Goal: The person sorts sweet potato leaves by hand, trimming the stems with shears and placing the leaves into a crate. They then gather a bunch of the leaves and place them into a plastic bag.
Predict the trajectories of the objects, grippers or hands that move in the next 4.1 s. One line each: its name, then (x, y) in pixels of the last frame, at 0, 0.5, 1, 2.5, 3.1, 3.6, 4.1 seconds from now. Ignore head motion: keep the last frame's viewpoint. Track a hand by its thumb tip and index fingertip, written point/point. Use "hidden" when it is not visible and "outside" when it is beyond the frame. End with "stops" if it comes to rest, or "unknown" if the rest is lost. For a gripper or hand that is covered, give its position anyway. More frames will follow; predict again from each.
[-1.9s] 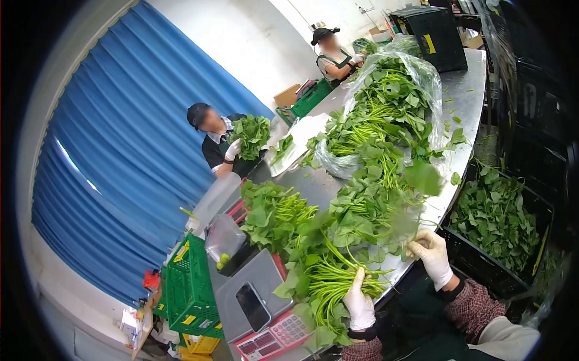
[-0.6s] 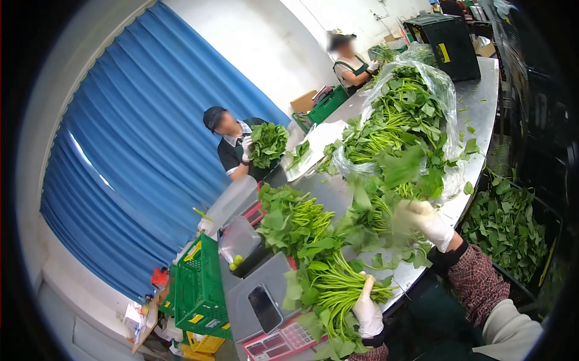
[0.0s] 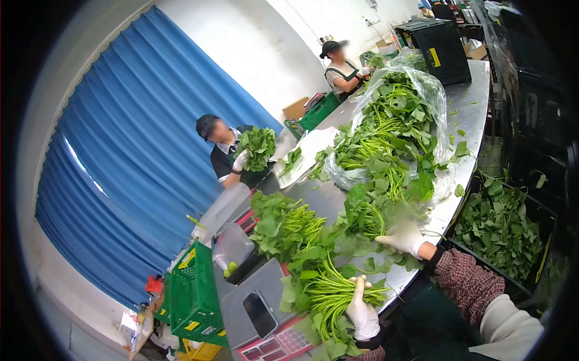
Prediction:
right hand: (383, 240)/(392, 243) (384, 284)/(388, 280) (387, 285)/(389, 281) (402, 227)/(407, 224) (396, 265)/(393, 254) (394, 292)/(394, 282) (433, 254)/(429, 256)

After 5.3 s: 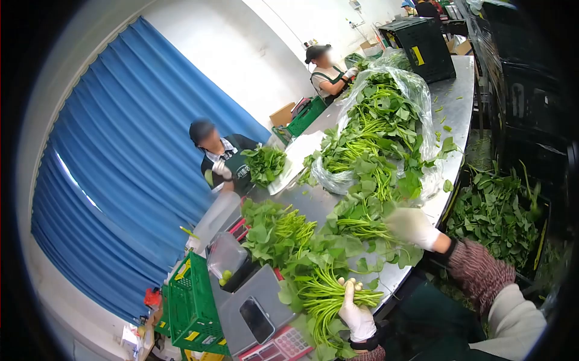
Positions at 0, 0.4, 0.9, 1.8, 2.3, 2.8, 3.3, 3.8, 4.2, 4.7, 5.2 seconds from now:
bunch of sweet potato leaves: (323, 296) (321, 295) (323, 294) (348, 286) (339, 282) (346, 287) (340, 285) (337, 286) (338, 284) (339, 287) (333, 287)
left hand: (350, 285)/(343, 280) (348, 286)/(341, 281) (352, 283)/(344, 278) (378, 277)/(372, 268) (372, 276)/(367, 271) (388, 278)/(376, 270) (380, 274)/(370, 268) (371, 282)/(363, 276) (373, 282)/(362, 275) (377, 281)/(361, 275) (362, 279)/(355, 275)
right hand: (393, 223)/(393, 219) (385, 209)/(387, 208) (382, 231)/(383, 223) (394, 278)/(397, 267) (458, 217)/(454, 208) (392, 281)/(394, 279) (428, 245)/(420, 242) (388, 284)/(391, 278) (377, 283)/(372, 272) (382, 280)/(380, 271) (475, 204)/(468, 198)

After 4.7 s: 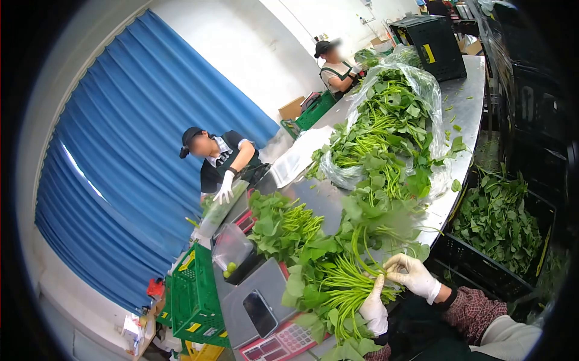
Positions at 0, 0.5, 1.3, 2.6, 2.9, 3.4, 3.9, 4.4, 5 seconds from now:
bunch of sweet potato leaves: (344, 283) (338, 283) (338, 285) (348, 283) (347, 280) (395, 276) (427, 287) (417, 325) (402, 317)
left hand: (382, 278)/(366, 271) (367, 276)/(360, 272) (378, 279)/(362, 274) (390, 286)/(374, 276) (390, 281)/(375, 271) (420, 307)/(429, 295) (415, 311)/(427, 318) (417, 315)/(421, 301) (398, 297)/(396, 302)
right hand: (387, 277)/(386, 269) (483, 206)/(476, 198) (392, 265)/(379, 259) (387, 259)/(389, 255) (418, 235)/(422, 232) (420, 290)/(393, 308) (429, 301)/(420, 297) (422, 308)/(400, 296) (407, 215)/(406, 213)

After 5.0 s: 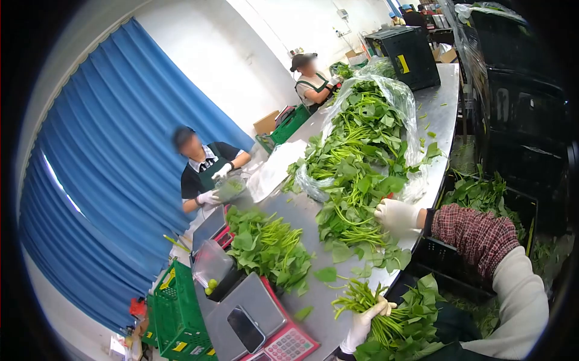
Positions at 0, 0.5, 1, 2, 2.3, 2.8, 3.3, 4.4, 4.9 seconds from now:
bunch of sweet potato leaves: (391, 320) (392, 320) (392, 321) (458, 284) (455, 280) (463, 274) (470, 268) (463, 279) (459, 269)
red-handled knife: (389, 198) (391, 238) (398, 185) (466, 226) (466, 238) (466, 256) hidden (474, 248) (489, 244)
left hand: (384, 301)/(383, 307) (385, 299)/(385, 302) (386, 293)/(387, 298) (457, 265)/(451, 261) (456, 266)/(456, 260) (466, 255)/(467, 246) (467, 243)/(465, 237) (468, 257)/(467, 258) (460, 256)/(460, 243)
right hand: (386, 222)/(385, 220) (397, 225)/(394, 223) (401, 197)/(396, 184) (456, 247)/(456, 225) (469, 248)/(479, 213) (476, 263)/(477, 255) (488, 236)/(489, 237) (483, 249)/(489, 244) (491, 246)/(496, 241)

